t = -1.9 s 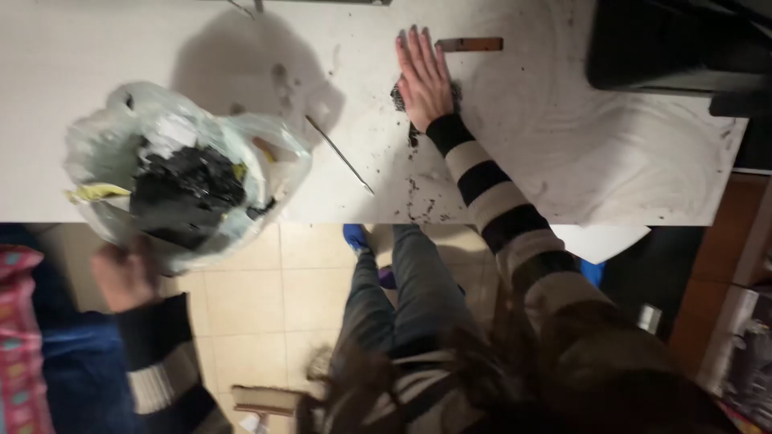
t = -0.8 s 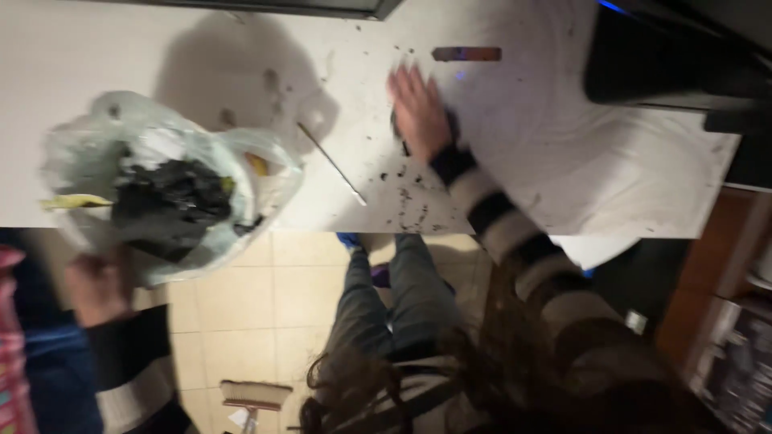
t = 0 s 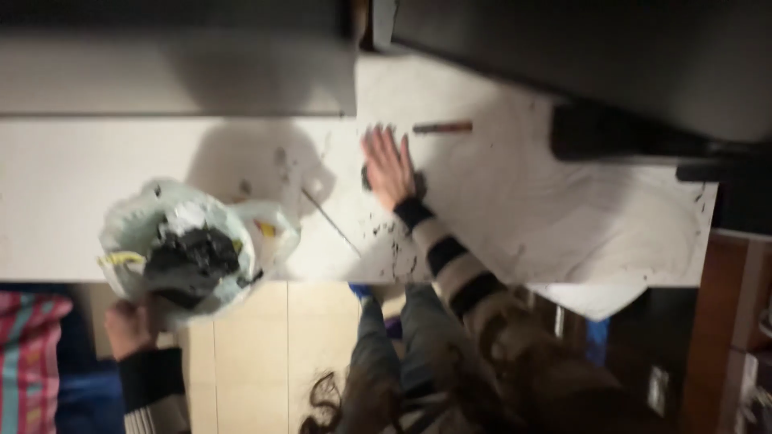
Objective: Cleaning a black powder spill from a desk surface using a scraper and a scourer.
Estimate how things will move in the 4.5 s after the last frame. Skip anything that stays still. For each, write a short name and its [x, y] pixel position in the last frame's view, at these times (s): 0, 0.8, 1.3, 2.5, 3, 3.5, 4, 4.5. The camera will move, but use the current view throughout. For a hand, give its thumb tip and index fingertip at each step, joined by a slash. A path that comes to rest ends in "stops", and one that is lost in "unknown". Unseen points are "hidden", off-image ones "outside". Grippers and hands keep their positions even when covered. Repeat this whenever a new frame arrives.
steel wool scourer: [393, 181] [382, 230] [403, 226] [394, 202] [405, 171] [426, 189] [434, 207] [408, 174]
left hand: [147, 301]/[140, 317] [146, 294]/[137, 308] [143, 282]/[131, 296] [121, 258]/[114, 265] [143, 287]/[131, 305] [149, 271]/[140, 273] [148, 279]/[118, 279] [437, 335]/[435, 331]
right hand: [368, 176]/[360, 147] [345, 229]/[329, 210] [378, 203]/[370, 179] [364, 202]/[351, 175] [374, 164]/[364, 136] [419, 204]/[421, 171] [452, 197]/[439, 176] [433, 170]/[423, 155]

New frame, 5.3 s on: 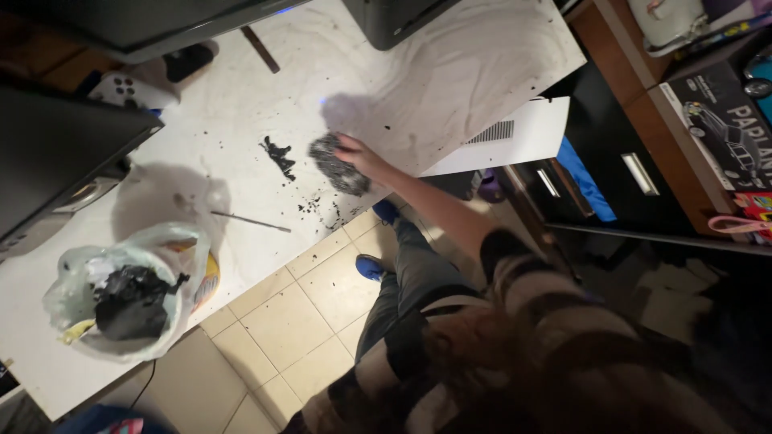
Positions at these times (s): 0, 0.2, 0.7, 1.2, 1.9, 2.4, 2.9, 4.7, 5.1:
steel wool scourer: [339, 164] [413, 161] [557, 63] [602, 19] [654, 28] [690, 13] [687, 37] [428, 177] [455, 122]
left hand: [468, 310]/[476, 300] [469, 325]/[481, 322] [445, 233]/[459, 228] [462, 212]/[471, 211] [458, 211]/[463, 202] [443, 220]/[449, 211] [470, 230]/[492, 196] [452, 272]/[474, 274] [440, 278]/[449, 268]
right hand: [334, 149]/[330, 134] [419, 144]/[412, 133] [514, 80]/[543, 50] [536, 39]/[551, 21] [554, 45]/[566, 16] [553, 37]/[569, 8] [568, 70]/[580, 47] [377, 208]/[369, 192] [436, 129]/[434, 116]

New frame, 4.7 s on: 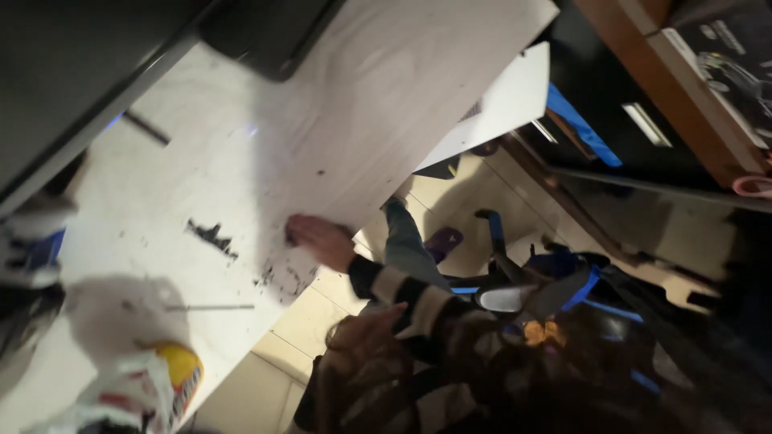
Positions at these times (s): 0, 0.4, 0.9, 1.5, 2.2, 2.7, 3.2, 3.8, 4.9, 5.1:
steel wool scourer: [311, 234] [343, 148] [230, 256] [352, 91] hidden hidden [299, 218] stops
flat metal scraper blade: [146, 127] [146, 127] [146, 127] [146, 127] [150, 129] [153, 130] [201, 242] [197, 229] stops
left hand: [372, 318]/[401, 310] [350, 339]/[366, 316] [337, 348]/[352, 320] [324, 312]/[340, 297] [316, 307]/[329, 289] [313, 301]/[326, 283] [320, 296]/[331, 279] [321, 297]/[327, 275] stops
right hand: [306, 234]/[292, 220] [351, 133]/[346, 116] [271, 220]/[264, 218] [326, 67]/[322, 46] [173, 45]/[157, 19] [210, 102]/[185, 89] [258, 184]/[218, 187] [243, 177]/[217, 184] [229, 171]/[205, 181] [232, 172]/[216, 179]

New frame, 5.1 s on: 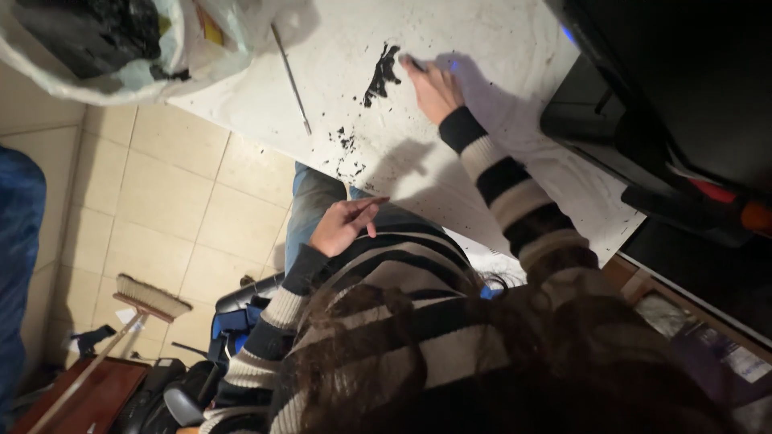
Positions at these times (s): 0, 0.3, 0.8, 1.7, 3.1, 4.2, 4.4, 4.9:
flat metal scraper blade: [415, 64] [411, 58] [372, 46] [403, 46] [402, 47] [402, 97] [403, 87] [396, 90]
left hand: [376, 204]/[386, 197] [377, 206]/[389, 196] [380, 210]/[391, 199] [375, 208]/[387, 198] [380, 219]/[392, 207] [380, 216]/[393, 207] [380, 217]/[393, 209] [381, 219]/[393, 213]
right hand: [422, 71]/[407, 51] [416, 71]/[399, 48] [387, 58]/[365, 36] [411, 62]/[395, 42] [421, 58]/[399, 46] [404, 104]/[398, 81] [406, 99]/[402, 75] [404, 102]/[396, 80]

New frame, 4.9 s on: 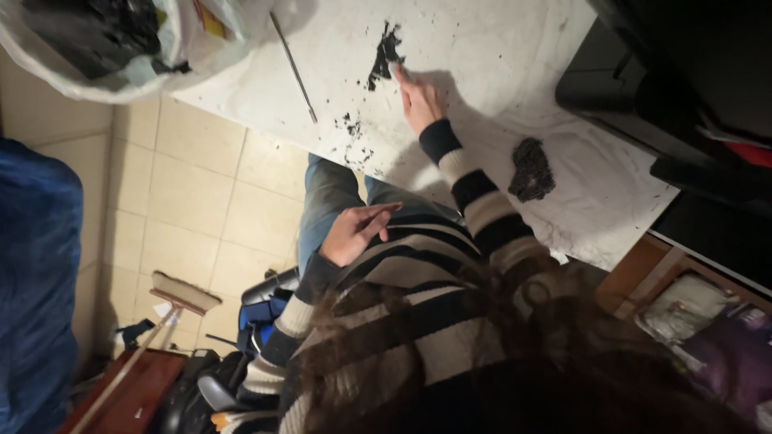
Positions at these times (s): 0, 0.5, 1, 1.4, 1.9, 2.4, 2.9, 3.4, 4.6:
flat metal scraper blade: [397, 72] [399, 57] [403, 49] [426, 63] [422, 56] [418, 57] [418, 53] [410, 59] [328, 51]
left hand: [389, 210]/[401, 203] [390, 214]/[403, 204] [391, 216]/[405, 207] [391, 214]/[403, 202] [397, 213]/[406, 217] [407, 214]/[414, 219] [410, 213]/[417, 218] [413, 213]/[421, 216] [345, 172]/[353, 175]
right hand: [407, 85]/[396, 62] [402, 70]/[391, 64] [404, 60]/[400, 45] [426, 69]/[429, 71] [423, 53]/[439, 62] [423, 61]/[436, 68] [422, 58]/[434, 62] [417, 57]/[428, 65] [333, 71]/[341, 49]

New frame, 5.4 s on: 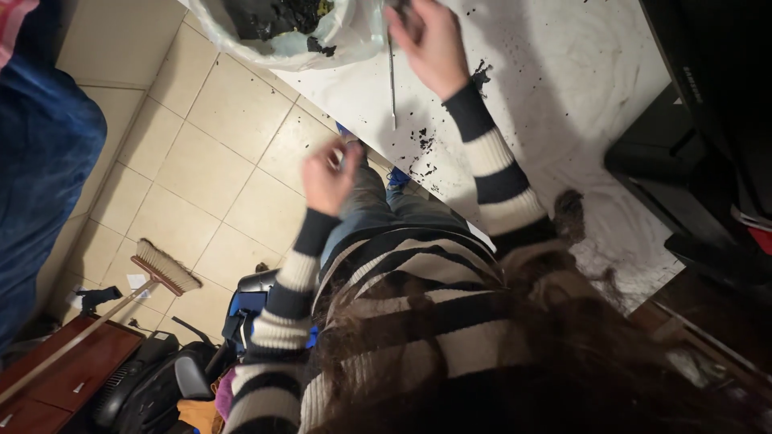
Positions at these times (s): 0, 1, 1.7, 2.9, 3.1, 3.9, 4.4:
flat metal scraper blade: [402, 12] [400, 49] [450, 97] [447, 167] [447, 161] [437, 141] [459, 176]
left hand: [357, 148]/[356, 142] [300, 49]/[303, 40] [294, 57]/[295, 52] [363, 192]/[357, 192] stops
right hand: [391, 17]/[392, 18] [372, 69]/[395, 53] [432, 116]/[442, 104] [444, 181]/[437, 161] [442, 172]/[435, 153] [440, 157]/[435, 138] [457, 183]/[447, 167]

